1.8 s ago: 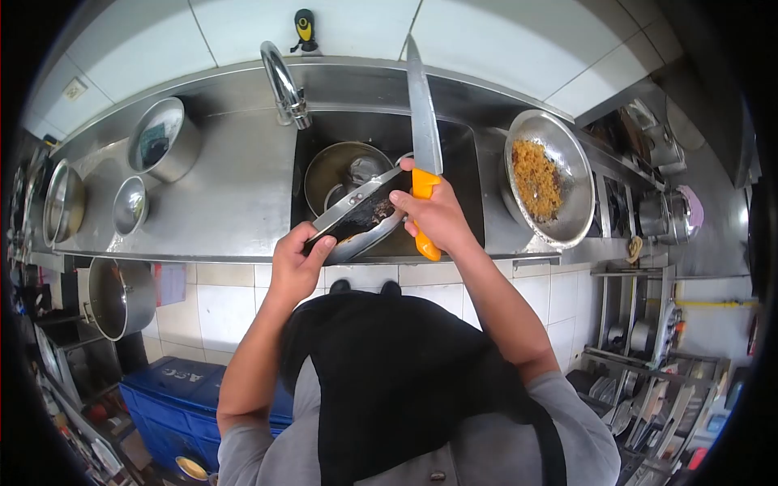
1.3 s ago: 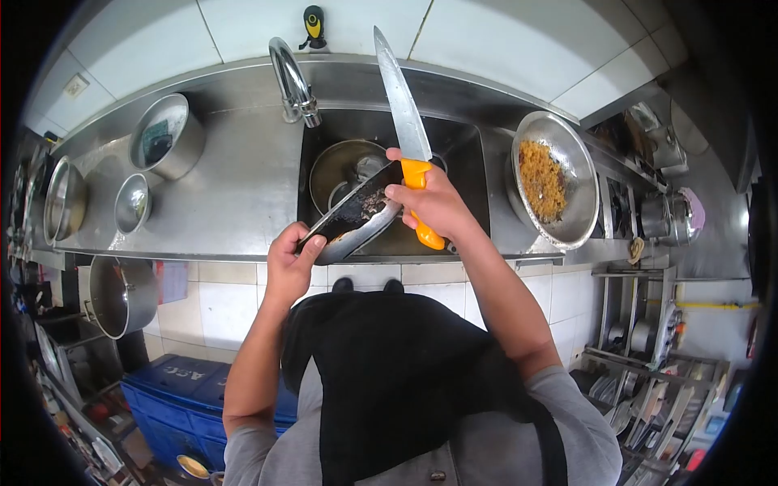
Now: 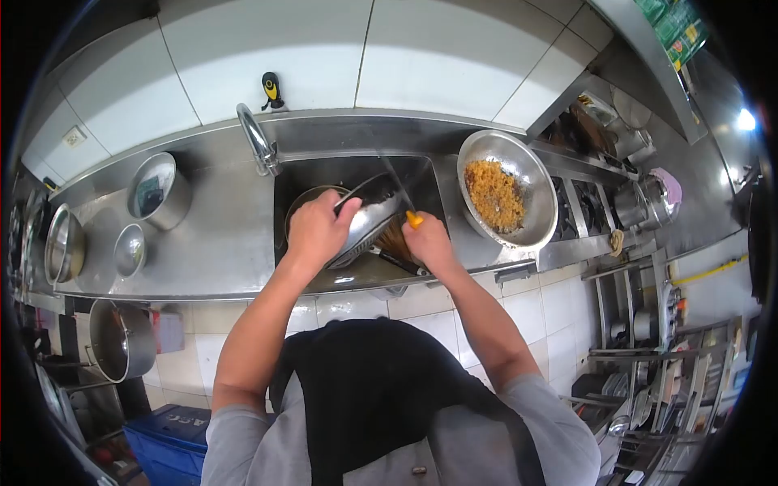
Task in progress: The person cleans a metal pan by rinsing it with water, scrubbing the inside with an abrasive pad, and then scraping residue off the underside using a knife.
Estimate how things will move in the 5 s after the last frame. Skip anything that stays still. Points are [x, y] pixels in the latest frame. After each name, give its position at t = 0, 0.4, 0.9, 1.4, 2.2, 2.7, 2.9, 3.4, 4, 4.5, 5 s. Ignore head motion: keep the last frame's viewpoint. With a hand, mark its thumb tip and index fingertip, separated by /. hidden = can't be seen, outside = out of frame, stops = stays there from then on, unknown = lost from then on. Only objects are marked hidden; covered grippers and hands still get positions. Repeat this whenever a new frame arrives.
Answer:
scorched metal pan: [367, 221] [362, 215] [365, 211] [358, 213] [346, 212] [336, 212] [335, 214] [329, 213] [318, 216] [330, 233] [328, 241]
knife with orange handle: [402, 197] [423, 196] [419, 202] [406, 200] [399, 170] [396, 167] [397, 186] [394, 181] [372, 199] [390, 190] [388, 188]
left hand: [357, 203]/[335, 214] [355, 197]/[335, 208] [363, 195]/[342, 205] [350, 197]/[331, 209] [332, 197]/[314, 212] [316, 195]/[300, 208] [315, 197]/[297, 214] [305, 200]/[287, 219] [286, 206]/[269, 225] [286, 239]/[270, 259] [287, 252]/[275, 272]
right hand: [410, 216]/[418, 218] [418, 215]/[425, 218] [417, 215]/[424, 219] [410, 222]/[416, 223] [401, 211]/[406, 212] [397, 204]/[402, 206] [396, 216]/[401, 218] [394, 213]/[398, 215] [380, 219]/[385, 220] [375, 220]/[378, 229] [367, 224]/[362, 210]

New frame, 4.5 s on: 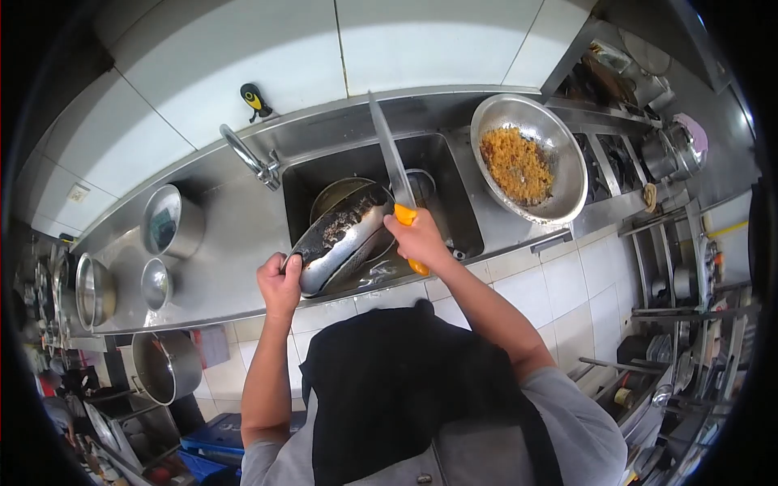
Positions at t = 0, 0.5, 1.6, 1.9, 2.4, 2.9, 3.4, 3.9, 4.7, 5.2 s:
scorched metal pan: [342, 239] [341, 248] [326, 254] [330, 247] [370, 210] [410, 207] [401, 202] [384, 200] [366, 206] [360, 215]
knife with orange handle: [399, 182] [395, 181] [364, 179] [345, 178] [417, 141] [431, 190] [446, 179] [440, 192] [423, 191] [420, 185]
left hand: [297, 253]/[285, 276] [301, 265]/[293, 287] [301, 265]/[296, 286] [306, 247]/[297, 270] [343, 221]/[332, 239] [390, 192]/[378, 199] [375, 190]/[363, 199] [361, 187]/[350, 199] [330, 191]/[323, 206] [309, 210]/[305, 227]
right hand: [387, 218]/[393, 226] [378, 224]/[372, 209] [349, 233]/[339, 217] [349, 229]/[345, 210] [399, 173]/[402, 167] [438, 215]/[446, 215] [444, 205]/[454, 205] [437, 203]/[445, 208] [425, 206]/[434, 208] [422, 209]/[429, 210]

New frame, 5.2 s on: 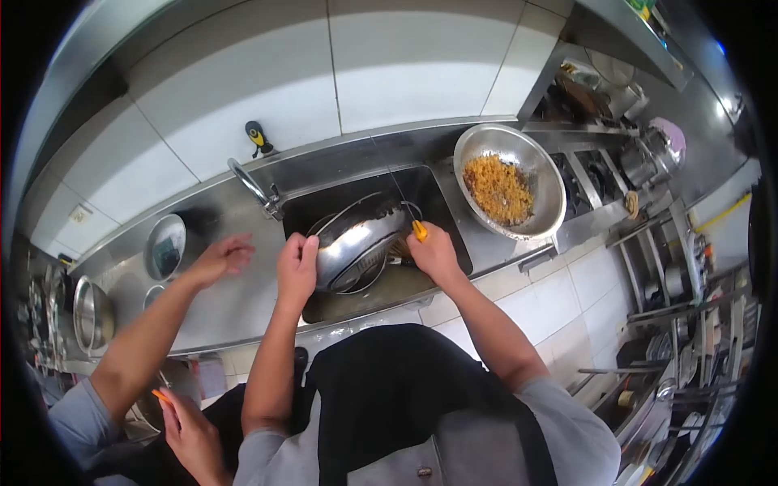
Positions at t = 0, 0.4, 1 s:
scorched metal pan: [359, 241] [342, 258] [350, 268]
knife with orange handle: [410, 213] [399, 204] [382, 217]
left hand: [313, 237]/[309, 253] [287, 272]/[288, 288] [341, 268]/[335, 268]
right hand: [413, 234]/[420, 235] [382, 232]/[389, 246] [365, 249]/[372, 260]

